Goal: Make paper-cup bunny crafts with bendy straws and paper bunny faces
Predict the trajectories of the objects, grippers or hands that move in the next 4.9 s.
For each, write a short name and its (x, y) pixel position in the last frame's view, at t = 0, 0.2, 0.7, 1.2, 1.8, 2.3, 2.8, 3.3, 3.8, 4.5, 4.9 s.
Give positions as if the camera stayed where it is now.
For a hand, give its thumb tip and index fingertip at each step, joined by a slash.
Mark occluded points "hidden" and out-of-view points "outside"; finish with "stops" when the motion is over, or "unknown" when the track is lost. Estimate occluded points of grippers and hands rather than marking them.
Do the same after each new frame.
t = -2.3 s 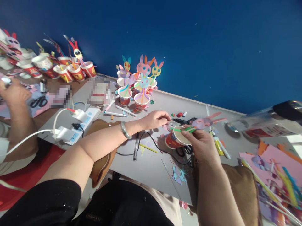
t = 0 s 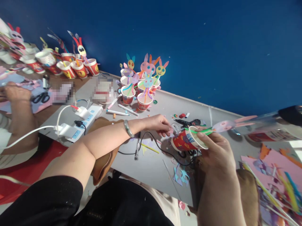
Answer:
red paper cup with green straws and pink bunny face: (190, 139) (188, 138) (184, 138) (183, 137) (182, 136) (182, 136) (182, 137) (182, 137) (182, 137) (181, 137) (179, 137)
left hand: (172, 131)/(172, 133) (173, 126)/(173, 128) (177, 122)/(172, 124) (177, 123)/(171, 126) (176, 125)/(173, 127) (177, 126)/(176, 127) (179, 126)/(175, 123) (178, 126)/(178, 126) (177, 126)/(175, 125) (178, 127)/(176, 127) (177, 128)/(175, 128)
right hand: (196, 131)/(195, 129) (194, 130)/(193, 128) (188, 130)/(186, 128) (188, 129)/(187, 127) (187, 129)/(186, 127) (188, 128)/(186, 127) (187, 129)/(186, 127) (188, 128)/(186, 127) (188, 129)/(186, 127) (186, 129)/(184, 127) (183, 130)/(183, 129)

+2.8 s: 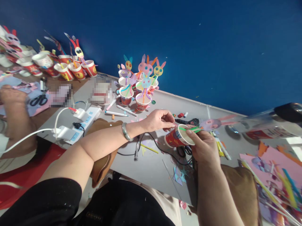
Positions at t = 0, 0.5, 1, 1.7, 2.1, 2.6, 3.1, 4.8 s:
red paper cup with green straws and pink bunny face: (181, 136) (181, 136) (180, 136) (179, 136) (178, 136) (178, 136) (178, 136) (174, 129)
left hand: (177, 126)/(173, 123) (177, 126)/(176, 126) (175, 126)/(173, 125) (176, 126)/(174, 127) (175, 127)/(173, 128) (176, 128)/(174, 126) (175, 125)/(172, 125) (170, 121)/(168, 118)
right hand: (186, 128)/(184, 126) (186, 128)/(184, 126) (186, 128)/(184, 126) (184, 129)/(183, 127) (182, 129)/(181, 128) (183, 129)/(182, 127) (182, 129)/(182, 126) (170, 136)/(181, 123)

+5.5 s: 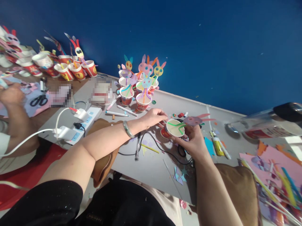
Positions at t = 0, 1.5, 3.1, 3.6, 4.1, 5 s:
black hot glue gun: hidden (193, 131) (200, 171) (196, 168) stops
small pink paper cutout: hidden (168, 112) (167, 145) (166, 144) stops
left hand: (168, 118)/(167, 118) (169, 111)/(167, 112) (169, 146)/(166, 145) (168, 149)/(165, 143) stops
right hand: (171, 135)/(181, 121) (189, 132)/(194, 127) (191, 180)/(181, 176) (188, 178)/(181, 173) (186, 175)/(179, 175) (185, 174)/(179, 174)

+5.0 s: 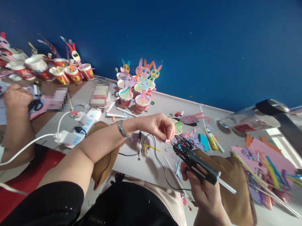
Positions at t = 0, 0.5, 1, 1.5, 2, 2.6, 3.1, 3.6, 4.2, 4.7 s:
black hot glue gun: (196, 163) (194, 162) (195, 163) (194, 162) (193, 162) (196, 161) (193, 161) (215, 164) (198, 146) (189, 144)
small pink paper cutout: (168, 141) (167, 142) (167, 141) (167, 141) (167, 141) (168, 140) (166, 141) (167, 138) (165, 134) (152, 105)
left hand: (170, 145)/(167, 140) (170, 146)/(167, 140) (169, 146)/(166, 140) (169, 146)/(167, 140) (168, 145)/(166, 140) (168, 145)/(166, 139) (167, 146)/(166, 139) (166, 142)/(164, 136) (166, 136)/(164, 132) (156, 108)/(147, 103)
right hand: (187, 169)/(181, 169) (185, 169)/(180, 169) (185, 168)/(180, 168) (185, 167)/(180, 167) (185, 167)/(180, 168) (185, 167)/(181, 168) (184, 167)/(180, 167) (201, 166)/(197, 166) (195, 152)/(201, 146) (191, 150)/(196, 145)

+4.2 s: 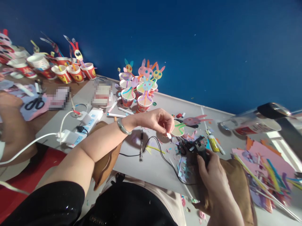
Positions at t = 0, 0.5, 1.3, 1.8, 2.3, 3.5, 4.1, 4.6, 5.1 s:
black hot glue gun: (200, 148) (191, 146) (186, 142) hidden hidden hidden hidden hidden hidden
small pink paper cutout: (169, 136) (157, 107) (145, 99) (164, 114) (165, 126) stops
left hand: (169, 138)/(167, 134) (161, 110)/(151, 105) (154, 98)/(143, 98) (165, 115)/(159, 110) (162, 129)/(162, 126) (166, 127)/(165, 125) (171, 128)/(163, 126) (170, 127)/(166, 126) (169, 128)/(167, 128)
right hand: (197, 154)/(202, 148) (192, 152)/(197, 147) (177, 141)/(189, 125) (167, 135)/(174, 124) (174, 128)/(175, 122) (174, 128)/(170, 128) stops

